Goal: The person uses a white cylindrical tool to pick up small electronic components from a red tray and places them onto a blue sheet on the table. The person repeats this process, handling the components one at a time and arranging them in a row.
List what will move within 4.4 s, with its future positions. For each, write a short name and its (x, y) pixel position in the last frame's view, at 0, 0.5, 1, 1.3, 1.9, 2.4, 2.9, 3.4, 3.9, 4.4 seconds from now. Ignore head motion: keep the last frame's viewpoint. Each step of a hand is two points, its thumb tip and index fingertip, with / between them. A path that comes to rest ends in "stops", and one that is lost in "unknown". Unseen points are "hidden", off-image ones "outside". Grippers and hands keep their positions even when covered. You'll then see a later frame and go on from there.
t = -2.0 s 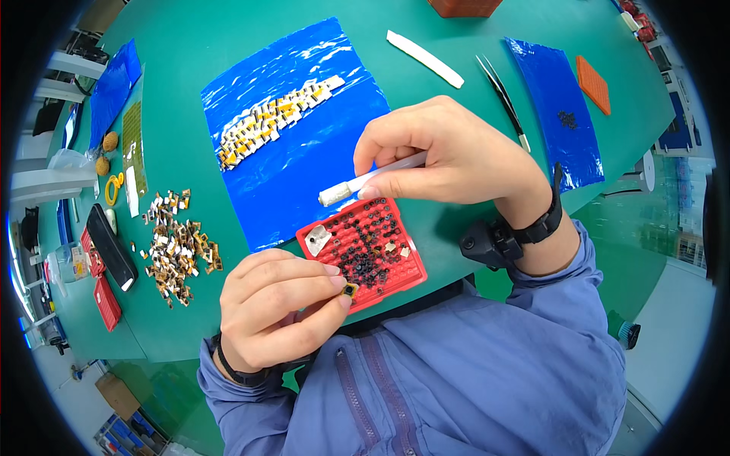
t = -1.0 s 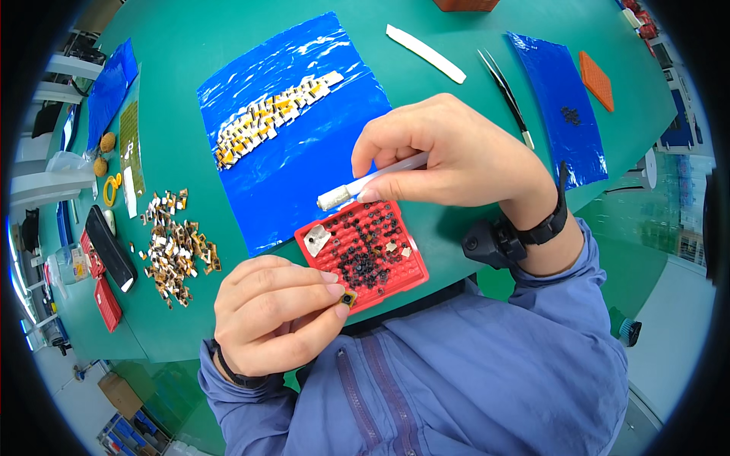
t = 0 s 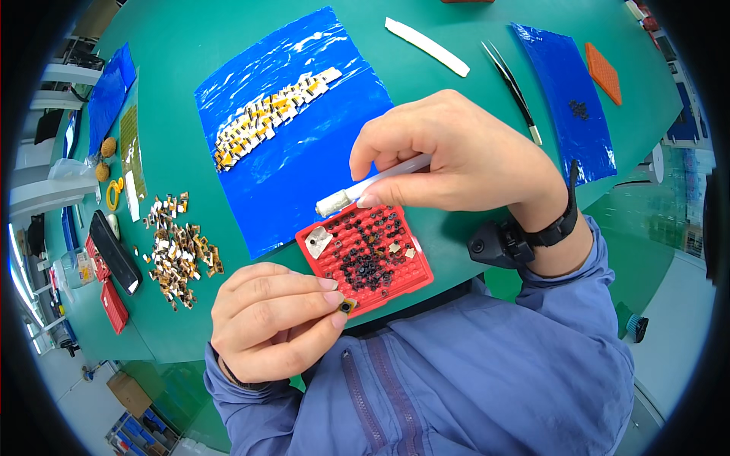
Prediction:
white cylindrical tool: (368, 185) (377, 212) (327, 251) (312, 217) (397, 42) (411, 50) (372, 137) (356, 196) stops
small gold flex-cable component: (347, 306) (333, 280) hidden hidden hidden (413, 78) stops
left hand: (337, 313)/(340, 323) (328, 288)/(326, 286) (309, 238)/(294, 231) (308, 229)/(294, 207) (255, 206)/(253, 197) (172, 213)/(171, 205) (185, 201)/(176, 203) (206, 216)/(200, 200) (209, 239)/(198, 235) (206, 235)/(204, 235)
right hand: (370, 203)/(375, 177) (380, 223)/(379, 205) (345, 249)/(333, 243) (336, 216)/(331, 205) (403, 53)/(405, 42) (415, 65)/(421, 57) (371, 157)/(385, 147) (358, 217)/(362, 199) (367, 214)/(366, 197) (368, 219)/(365, 199)

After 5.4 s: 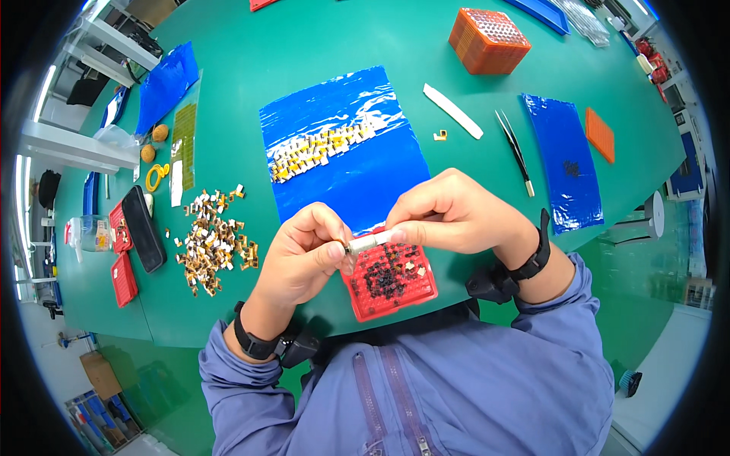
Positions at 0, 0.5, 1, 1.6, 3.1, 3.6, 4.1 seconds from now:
white cylindrical tool: (384, 236) (386, 236) (392, 238) (402, 237) (397, 181) (390, 161) (392, 162)
small gold flex-cable component: (347, 250) (350, 251) (351, 255) (354, 260) (371, 257) (289, 171) (302, 159)
left hand: (335, 246)/(332, 238) (339, 246)/(336, 240) (339, 250)/(336, 244) (345, 257)/(339, 250) (361, 263)/(364, 264) (316, 169)/(310, 170) (319, 159)/(313, 156)
right hand: (395, 236)/(394, 235) (396, 236)/(396, 228) (400, 244)/(395, 233) (403, 239)/(398, 231) (404, 190)/(402, 181) (397, 168)/(397, 162) (396, 170)/(400, 162)

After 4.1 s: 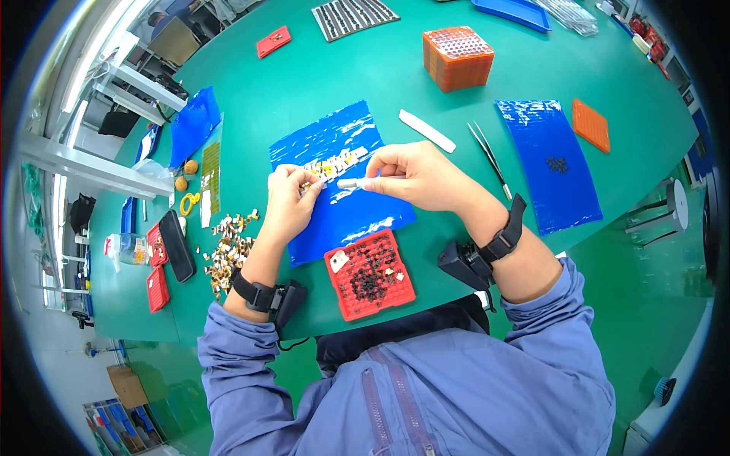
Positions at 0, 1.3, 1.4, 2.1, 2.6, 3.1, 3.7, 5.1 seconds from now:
white cylindrical tool: (365, 182) (369, 192) (373, 199) (359, 224) (360, 229) (363, 232) (366, 240) (372, 178)
small gold flex-cable component: hidden (269, 238) (288, 242) (328, 235) (330, 240) (334, 245) (336, 253) (319, 211)
left hand: (318, 186)/(314, 183) (263, 242)/(264, 238) (277, 244)/(280, 237) (315, 231)/(323, 223) (321, 235)/(320, 234) (321, 237)/(323, 239) (325, 249)/(326, 247) (315, 218)/(317, 213)
right hand: (367, 188)/(374, 182) (373, 198)/(376, 193) (372, 207)/(371, 201) (359, 220)/(368, 230) (364, 222)/(365, 227) (365, 223)/(372, 231) (376, 240)/(374, 236) (374, 182)/(376, 180)

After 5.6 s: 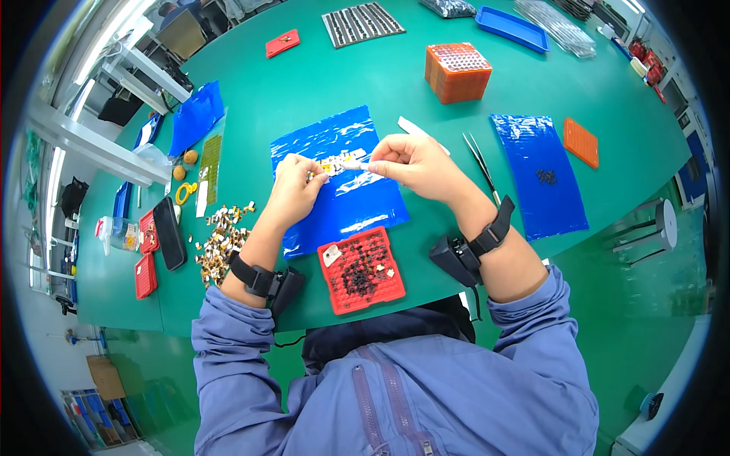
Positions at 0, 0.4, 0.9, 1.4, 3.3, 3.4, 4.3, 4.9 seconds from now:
white cylindrical tool: (368, 166) (366, 168) (369, 170) (372, 174) (363, 231) (367, 227) (362, 235) (380, 223)
small gold flex-cable component: hidden hidden hidden (237, 200) (332, 243) (333, 243) (334, 251) (343, 271)
left hand: (323, 176)/(318, 174) (322, 176)/(315, 170) (244, 210)/(238, 207) (235, 203)/(232, 200) (324, 239)/(325, 237) (324, 240)/(325, 237) (328, 250)/(326, 244) (339, 267)/(334, 261)
right hand: (370, 167)/(373, 166) (370, 171)/(374, 168) (373, 172)/(378, 171) (374, 177)/(379, 176) (369, 231)/(368, 224) (369, 230)/(369, 223) (369, 227)/(365, 223) (385, 228)/(386, 220)

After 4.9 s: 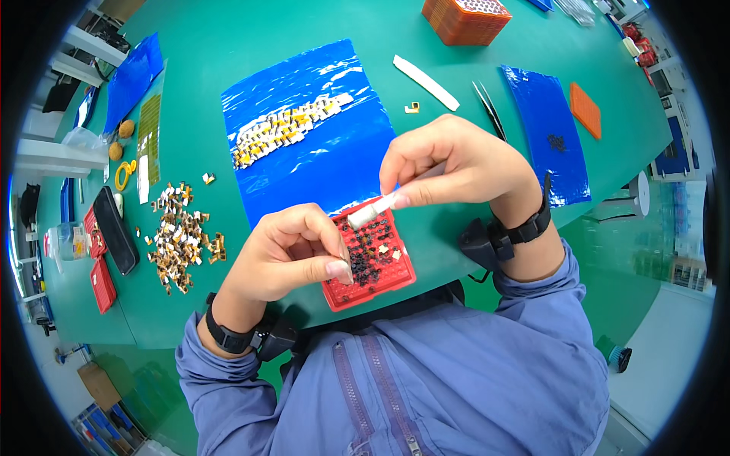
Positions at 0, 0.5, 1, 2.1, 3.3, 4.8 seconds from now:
white cylindrical tool: (390, 199) (378, 176) (374, 171) (373, 172) (366, 123) (367, 135)
small gold flex-cable component: (348, 271) (353, 287) (351, 287) (356, 296) (282, 132) hidden
left hand: (341, 266)/(334, 258) (344, 298)/(346, 294) (342, 296)/(338, 290) (345, 304)/(347, 299) (302, 133)/(293, 132) (201, 212)/(196, 210)
right hand: (398, 207)/(397, 195) (388, 180)/(385, 173) (384, 174)/(381, 168) (381, 169)/(385, 168) (376, 121)/(376, 122) (378, 134)/(380, 137)

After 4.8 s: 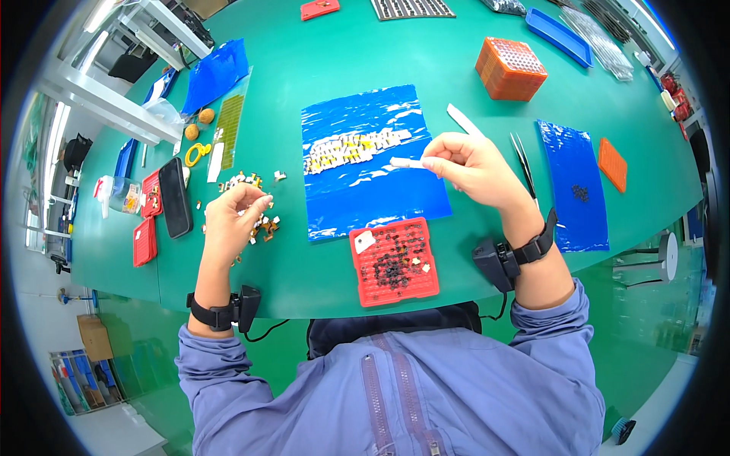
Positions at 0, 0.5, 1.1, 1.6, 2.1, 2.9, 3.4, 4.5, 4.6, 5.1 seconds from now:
white cylindrical tool: (417, 164) (410, 186) (404, 211) (411, 214) (405, 221) (406, 223) (404, 226) (422, 227) stops
small gold flex-cable component: (270, 203) (322, 214) (372, 222) (373, 228) (374, 229) (372, 232) (374, 232) (385, 235) stops
left hand: (266, 200)/(262, 198) (313, 216)/(318, 212) (364, 213)/(361, 209) (364, 222)/(359, 218) (367, 226)/(361, 219) (366, 229)/(360, 222) (366, 230)/(363, 224) (378, 230)/(376, 224) (379, 230)/(377, 224) (380, 236)/(379, 227)
right hand: (426, 165)/(428, 168) (418, 188)/(416, 185) (410, 206)/(408, 213) (413, 210)/(413, 211) (413, 220)/(415, 220) (417, 229)/(416, 219) (413, 229)/(413, 225) (423, 221)/(421, 227) stops

